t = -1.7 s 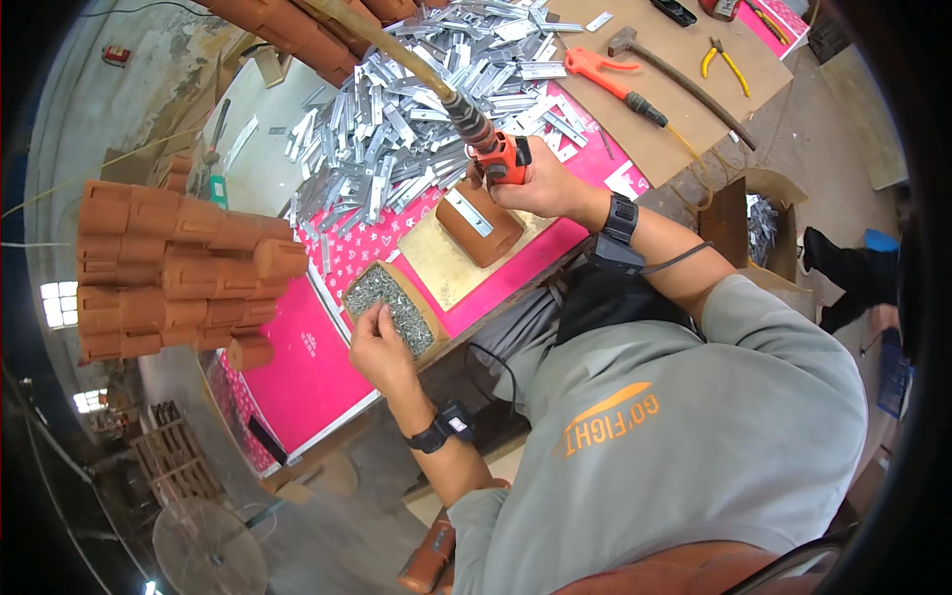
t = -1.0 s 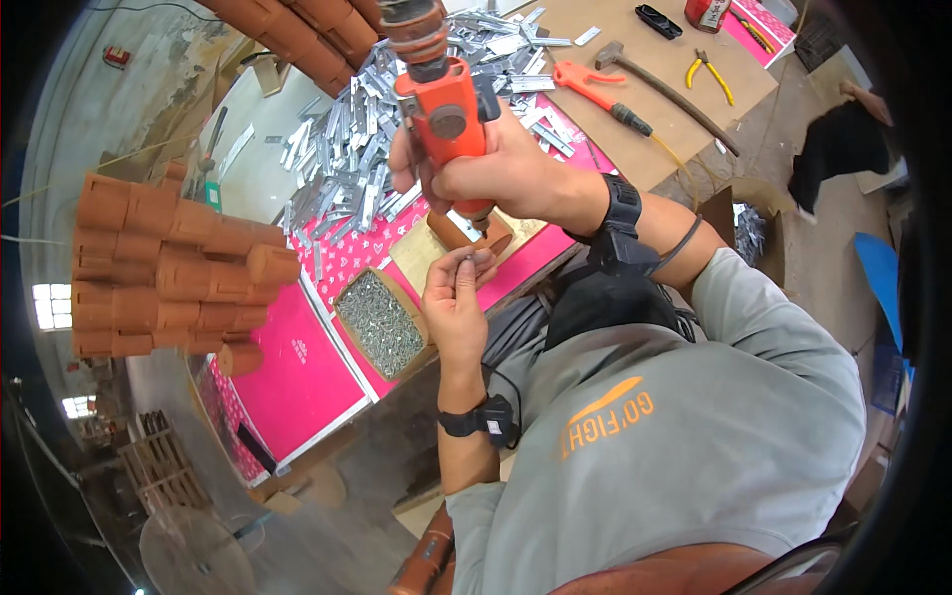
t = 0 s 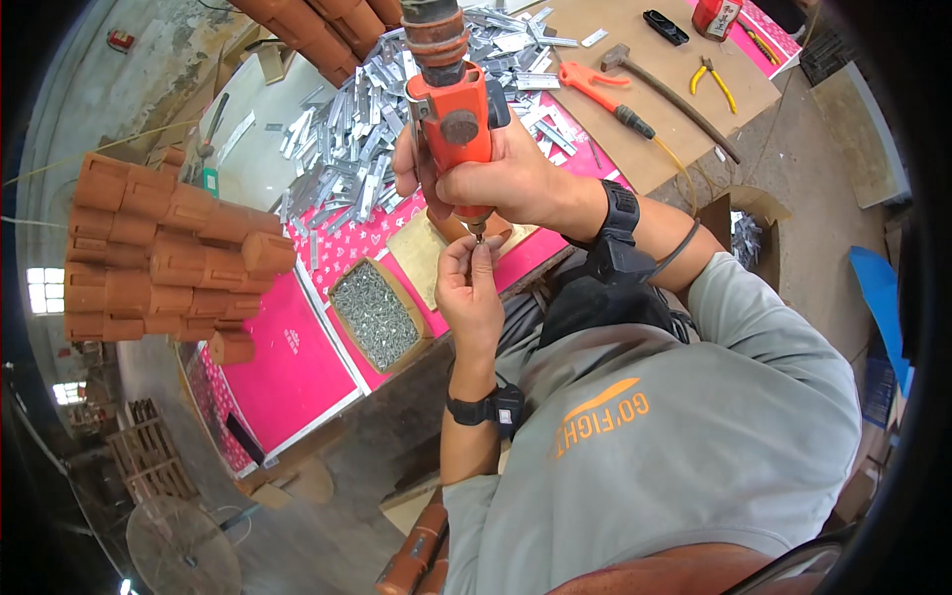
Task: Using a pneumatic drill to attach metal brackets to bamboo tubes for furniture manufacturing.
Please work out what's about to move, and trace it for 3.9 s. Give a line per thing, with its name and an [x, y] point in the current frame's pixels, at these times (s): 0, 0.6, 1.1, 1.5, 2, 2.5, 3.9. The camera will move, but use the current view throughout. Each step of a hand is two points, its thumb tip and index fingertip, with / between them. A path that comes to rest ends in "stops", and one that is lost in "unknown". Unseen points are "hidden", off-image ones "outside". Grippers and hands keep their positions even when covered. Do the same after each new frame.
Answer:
orange pneumatic drill: [455, 122] [449, 132] [441, 132] [442, 144] [439, 152] [429, 153] [418, 113]
left hand: [483, 246]/[480, 240] [483, 235]/[471, 231] [478, 224]/[464, 218] [508, 234]/[442, 210] [413, 271]/[382, 261] [380, 307]/[374, 309] [454, 244]/[456, 239]
right hand: [445, 187]/[408, 165] [438, 189]/[406, 156] [432, 180]/[405, 144] [432, 192]/[401, 144] [432, 196]/[403, 154] [424, 197]/[399, 167] [400, 175]/[377, 163]

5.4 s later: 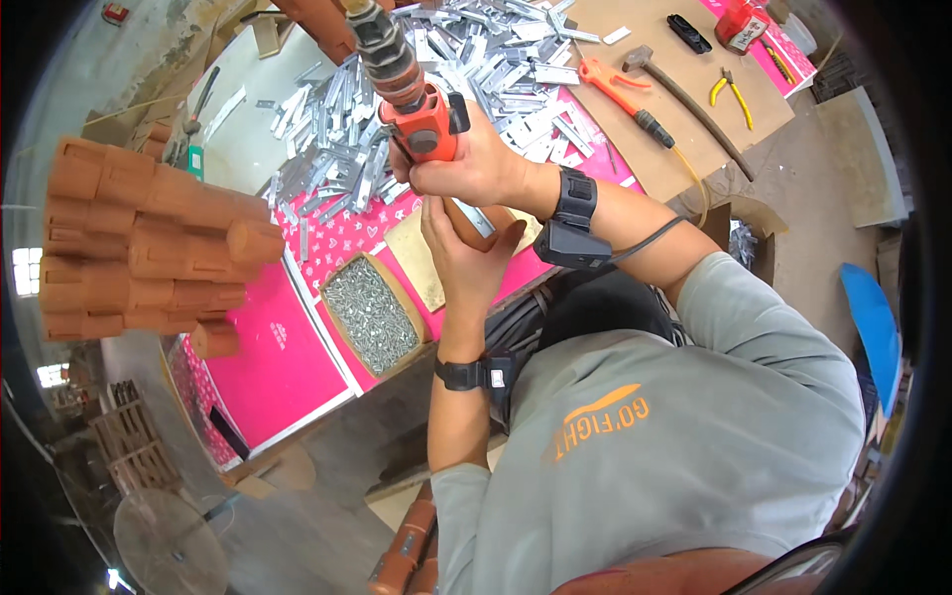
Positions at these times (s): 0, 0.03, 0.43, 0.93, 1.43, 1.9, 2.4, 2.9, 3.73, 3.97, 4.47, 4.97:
orange pneumatic drill: [422, 128] [422, 130] [419, 126] [487, 145] [507, 162] [509, 165] [506, 164] stops
brown bamboo tube: [479, 222] [479, 224] [482, 220] [490, 221] [485, 226] [485, 226] [485, 226] [485, 226] [494, 231] [499, 224] [493, 231] [493, 231]
flat metal bracket: hidden hidden hidden hidden hidden [415, 180] [414, 181] [455, 176] [471, 181] [488, 211] [481, 216] [481, 216]
left hand: [513, 224]/[442, 183] [513, 225]/[443, 184] [517, 231]/[437, 185] [502, 246]/[451, 179] [469, 249]/[427, 192] [412, 196]/[405, 180] [399, 199]/[391, 182] [437, 171]/[423, 153] [480, 228]/[447, 191] [501, 259]/[448, 182] [480, 259]/[420, 201] [379, 316]/[370, 310]
right hand: [420, 177]/[392, 137] [420, 178]/[393, 138] [415, 174]/[386, 144] [484, 187]/[458, 172] [494, 198]/[473, 184] [494, 198]/[478, 178] [491, 202]/[475, 179] [487, 193]/[474, 177] [487, 198]/[472, 179] [487, 199]/[472, 178] [495, 199]/[475, 177] [486, 201]/[471, 181]

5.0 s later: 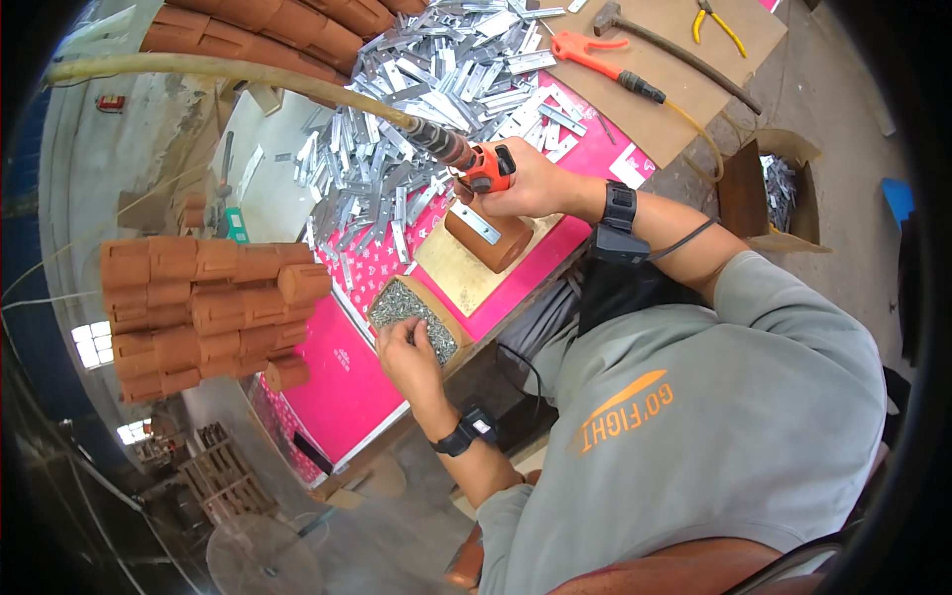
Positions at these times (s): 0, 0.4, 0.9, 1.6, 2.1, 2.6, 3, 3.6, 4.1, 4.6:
orange pneumatic drill: [486, 167] [485, 165] [466, 164] [467, 163] [405, 143] [411, 168] [415, 175] [408, 162] [407, 178] [425, 168]
flat metal bracket: [474, 222] [474, 222] [474, 222] [474, 222] [474, 222] [480, 225] [485, 228] [491, 232] [489, 233] [479, 235]
left hand: [422, 326]/[413, 322] [420, 324]/[413, 322] [405, 327]/[398, 327] [434, 303]/[433, 297] [501, 259]/[498, 249] [503, 253]/[498, 245] [503, 248]/[499, 245] [492, 225]/[480, 224] [494, 231]/[482, 227] [531, 238]/[462, 217]
right hand: [483, 206]/[465, 191] [485, 202]/[465, 190] [471, 205]/[458, 189] [473, 205]/[456, 189] [413, 210]/[383, 200] [419, 233]/[387, 222] [423, 237]/[390, 225] [408, 213]/[391, 202] [419, 224]/[394, 214] [427, 221]/[395, 205]

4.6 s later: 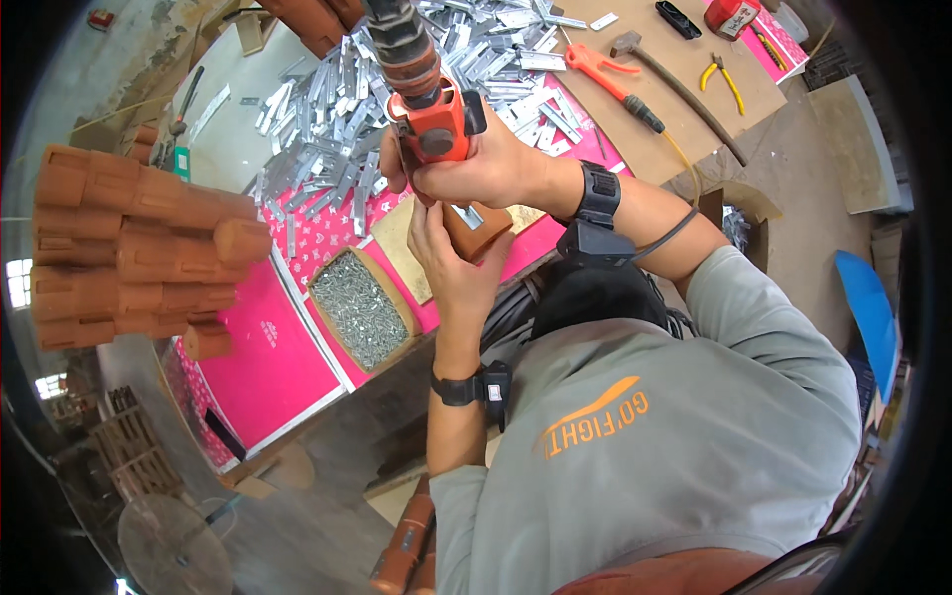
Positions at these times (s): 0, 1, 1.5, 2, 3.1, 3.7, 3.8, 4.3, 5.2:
orange pneumatic drill: [436, 126] [419, 145] [423, 82] [432, 73] [393, 101] [389, 113] [395, 107] [459, 90] [499, 141]
brown bamboo tube: [476, 228] [476, 224] [476, 224] [476, 224] [473, 220] [464, 210] [464, 208] [474, 207] [468, 212]
flat metal bracket: [467, 216] [473, 217] [473, 217] [473, 217] [466, 211] [457, 206] [455, 205] [465, 217] [475, 195]
small silver screw: hidden hidden [434, 238] [453, 218] hidden hidden hidden hidden hidden
left hand: [505, 233]/[440, 196] [356, 303]/[352, 301] [435, 242]/[427, 227] [457, 229]/[457, 220] [445, 192]/[434, 187] [504, 222]/[418, 174] [506, 223]/[418, 174] [495, 235]/[447, 161] [482, 243]/[423, 190]
right hand: [421, 185]/[390, 159] [406, 202]/[389, 184] [390, 152]/[370, 139] [413, 152]/[375, 132] [389, 152]/[369, 137] [386, 164]/[376, 150] [389, 163]/[378, 149] [450, 140]/[424, 120] [478, 172]/[464, 153]

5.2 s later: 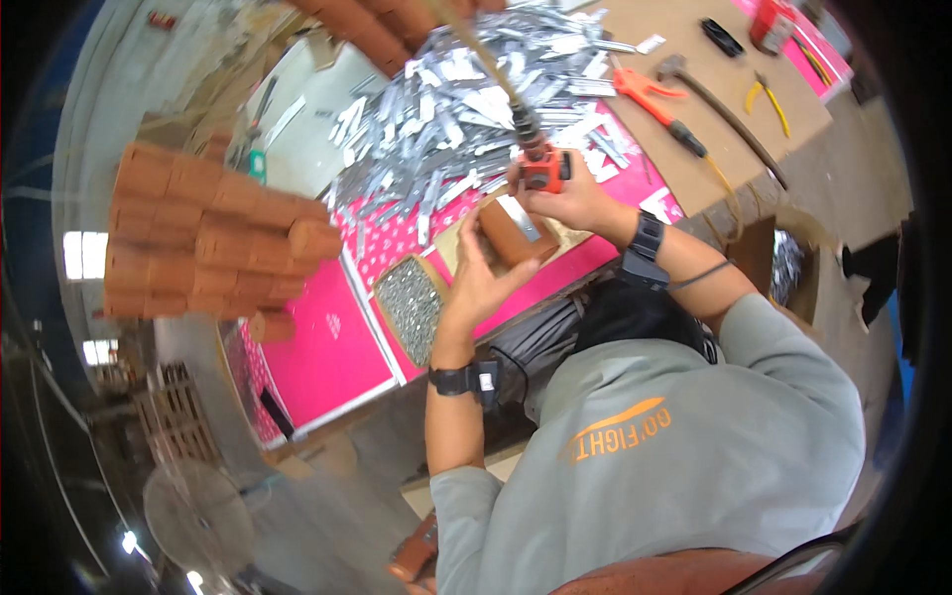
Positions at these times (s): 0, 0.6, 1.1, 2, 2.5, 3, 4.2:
orange pneumatic drill: [543, 168] hidden hidden [530, 115] [528, 119] [524, 111] [532, 155]
brown bamboo tube: [516, 232] [495, 316] [494, 516] [542, 547] [543, 532] stops
left hand: [528, 261]/[478, 210] [546, 302]/[477, 277] [523, 479]/[485, 497] [563, 518]/[547, 530] [552, 508]/[560, 524] [560, 488]/[571, 499] outside
right hand: [523, 196]/[512, 178] [534, 151]/[518, 134] [522, 140]/[505, 129] [518, 139]/[504, 129] [517, 145]/[501, 134] [517, 136]/[497, 125] [527, 187]/[515, 174]

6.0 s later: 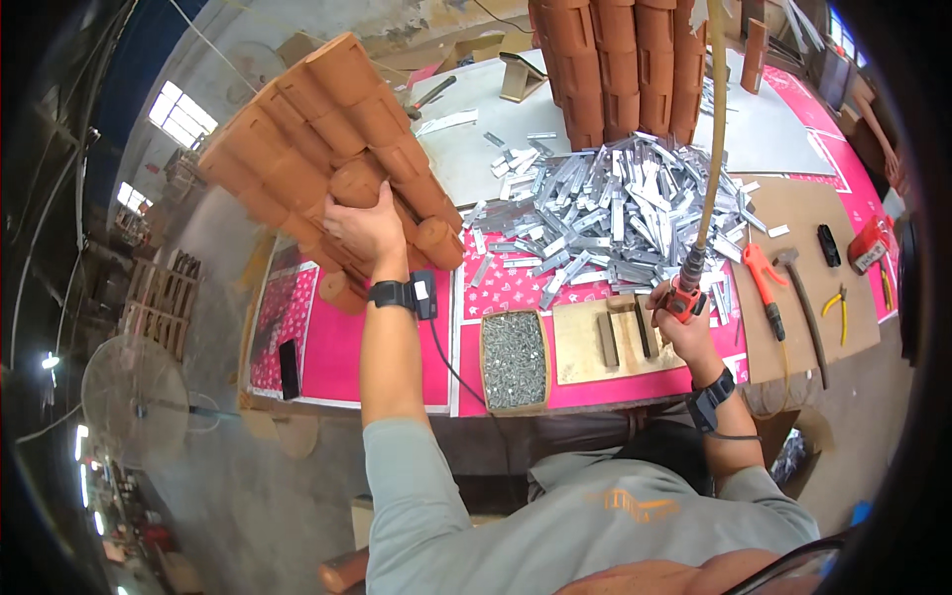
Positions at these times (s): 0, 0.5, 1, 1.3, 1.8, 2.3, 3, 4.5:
orange pneumatic drill: [683, 302] [670, 298] [691, 300] [705, 303] [698, 311] [703, 306] [706, 308] [705, 299]
brown bamboo tube: [355, 186] [454, 222] [664, 339] [671, 334] [679, 335] [697, 336] stops
flat metal bracket: hidden hidden hidden hidden hidden hidden [624, 288] [610, 307]
left hand: [382, 185]/[328, 198] [446, 235]/[408, 204] [609, 367]/[650, 331] [628, 361]/[611, 293] [625, 365]/[636, 291] [658, 309]/[662, 301] [619, 304]/[631, 284] [608, 281]/[609, 278]
right hand: [660, 313]/[655, 300] [651, 312]/[648, 297] [670, 317]/[668, 296] [684, 323]/[684, 301] [680, 328]/[678, 307] [684, 324]/[684, 303] [689, 325]/[686, 305] [686, 318]/[685, 297]

